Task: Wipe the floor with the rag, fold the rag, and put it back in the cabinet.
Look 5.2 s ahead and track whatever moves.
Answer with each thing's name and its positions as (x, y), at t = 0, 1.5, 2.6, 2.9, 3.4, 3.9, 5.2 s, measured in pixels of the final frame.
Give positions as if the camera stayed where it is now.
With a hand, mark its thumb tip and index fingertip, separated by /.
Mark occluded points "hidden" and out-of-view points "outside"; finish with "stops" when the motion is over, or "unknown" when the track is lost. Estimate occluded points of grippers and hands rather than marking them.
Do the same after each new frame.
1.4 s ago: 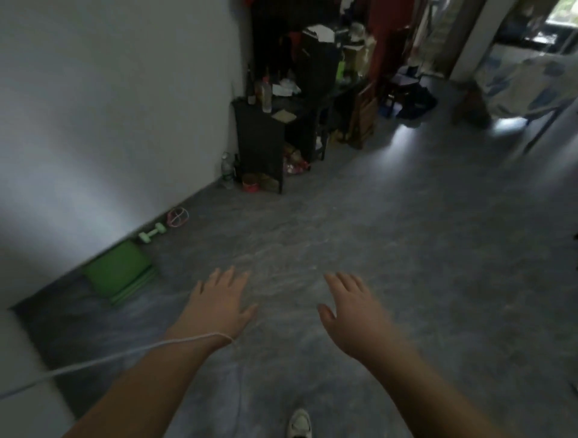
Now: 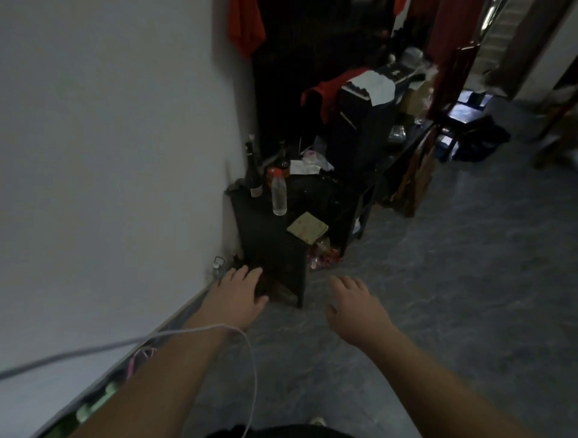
olive rag with yellow trim: (307, 228) (308, 224) (394, 230) (500, 349) outside hidden hidden
left hand: (267, 294)/(260, 264) (297, 221)/(297, 217) (379, 220)/(389, 214) (477, 318)/(505, 311) outside unknown
right hand: (326, 301)/(330, 272) (311, 222)/(315, 225) (396, 236)/(399, 227) (519, 364)/(538, 356) outside unknown

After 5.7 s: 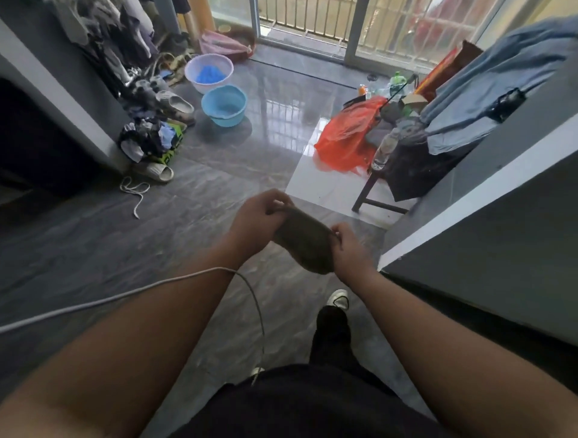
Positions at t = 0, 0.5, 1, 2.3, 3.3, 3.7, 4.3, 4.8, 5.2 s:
olive rag with yellow trim: (305, 239) (346, 176) (332, 206) (325, 227) (318, 242) (302, 258) (290, 247) (289, 208) (289, 200)
left hand: (288, 211)/(294, 206) (332, 158)/(336, 152) (314, 191)/(319, 189) (320, 224)/(322, 214) (316, 243)/(318, 233) (299, 261)/(301, 250) (288, 249)/(285, 238) (287, 207)/(285, 198) (288, 199)/(285, 190)
right hand: (330, 233)/(326, 237) (370, 200)/(366, 196) (363, 216)/(353, 214) (331, 228)/(334, 220) (321, 246)/(328, 238) (305, 264)/(312, 254) (293, 249)/(296, 238) (292, 208)/(294, 198) (292, 200)/(294, 191)

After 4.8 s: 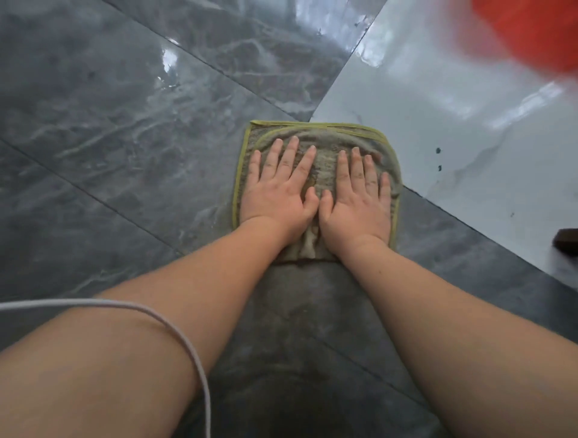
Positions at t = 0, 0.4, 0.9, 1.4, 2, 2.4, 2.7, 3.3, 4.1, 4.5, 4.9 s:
olive rag with yellow trim: (316, 191) (323, 157) (313, 215) (234, 358) (163, 369) (190, 226) (203, 130) (210, 56) (203, 57) (138, 208) (24, 249)
left hand: (312, 188)/(310, 146) (320, 153)/(315, 113) (307, 217)/(302, 176) (223, 371)/(208, 323) (158, 386)/(122, 352) (179, 222)/(155, 183) (195, 122)/(180, 82) (205, 55)/(196, 18) (197, 57)/(190, 20) (127, 224)/(128, 183) (22, 264)/outside
right hand: (329, 192)/(347, 152) (334, 158)/(350, 121) (322, 222)/(338, 184) (241, 377)/(252, 325) (167, 379)/(152, 332) (191, 225)/(193, 181) (206, 125)/(211, 82) (216, 56)/(230, 30) (212, 62)/(224, 27) (143, 223)/(156, 182) (28, 255)/(13, 219)

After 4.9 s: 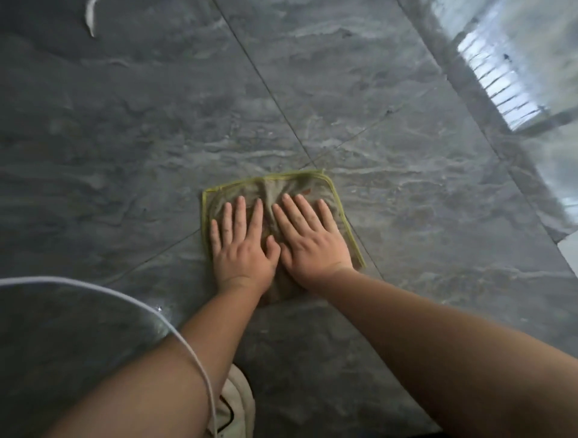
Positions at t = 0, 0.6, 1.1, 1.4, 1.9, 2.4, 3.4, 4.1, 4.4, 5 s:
olive rag with yellow trim: (276, 235) (373, 111) (534, 202) (531, 204) (393, 176) (368, 184) (565, 181) outside outside outside
left hand: (269, 244)/(255, 205) (370, 101)/(359, 63) (542, 198)/(559, 159) (539, 198)/(559, 164) (389, 173)/(398, 132) (365, 183)/(361, 142) outside outside outside outside
right hand: (282, 243)/(280, 208) (385, 104)/(392, 72) (552, 210)/outside (544, 210)/outside (399, 180)/(426, 153) (391, 198)/(399, 156) outside outside outside outside

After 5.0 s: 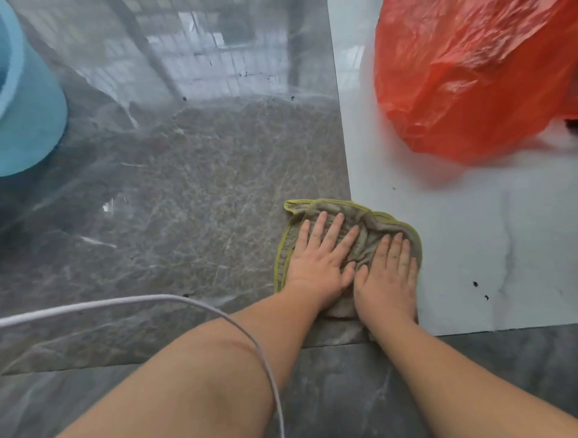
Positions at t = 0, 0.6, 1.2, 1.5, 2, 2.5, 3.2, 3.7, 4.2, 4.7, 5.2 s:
olive rag with yellow trim: (349, 264) (87, 231) (76, 236) (88, 215) (204, 123) (385, 181) (397, 270) (326, 293) outside outside outside
left hand: (352, 261)/(353, 226) (80, 239)/(60, 214) (73, 247)/(50, 223) (87, 215)/(55, 201) (208, 118)/(183, 93) (401, 180)/(393, 145) (399, 292)/(414, 259) (320, 308)/(329, 271) outside outside outside
right hand: (365, 268)/(391, 240) (98, 236)/(100, 196) (84, 238)/(86, 200) (104, 207)/(97, 174) (222, 122)/(228, 89) (404, 197)/(428, 174) (399, 295)/(431, 273) (326, 312)/(353, 284) outside outside outside

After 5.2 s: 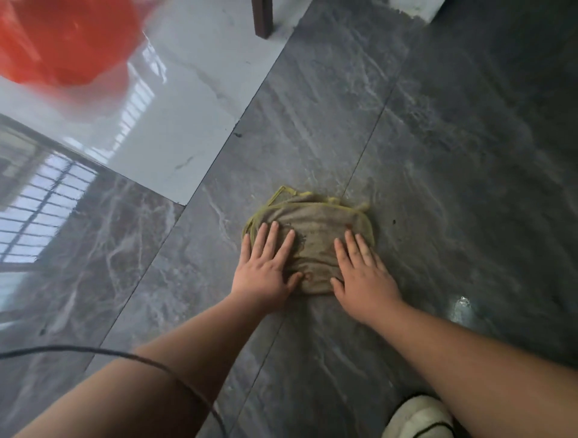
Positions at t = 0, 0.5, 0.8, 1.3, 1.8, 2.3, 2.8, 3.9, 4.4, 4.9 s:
olive rag with yellow trim: (310, 242) (320, 248) (319, 248) (315, 249) (316, 244) (314, 246) (316, 244) (310, 234) stops
left hand: (301, 271)/(291, 229) (284, 243)/(283, 228) (290, 225)/(273, 207) (260, 241)/(266, 228) (262, 198)/(270, 185) (277, 201)/(291, 190) (257, 196)/(267, 191) (245, 190)/(245, 171) (284, 281)/(282, 246) (251, 284)/(255, 275)
right hand: (332, 277)/(341, 239) (367, 243)/(368, 224) (365, 248)/(369, 235) (356, 244)/(361, 234) (365, 218)/(368, 212) (368, 235)/(369, 222) (366, 223)/(359, 204) (377, 192)/(374, 178) (333, 281)/(332, 245) (372, 287)/(359, 271)

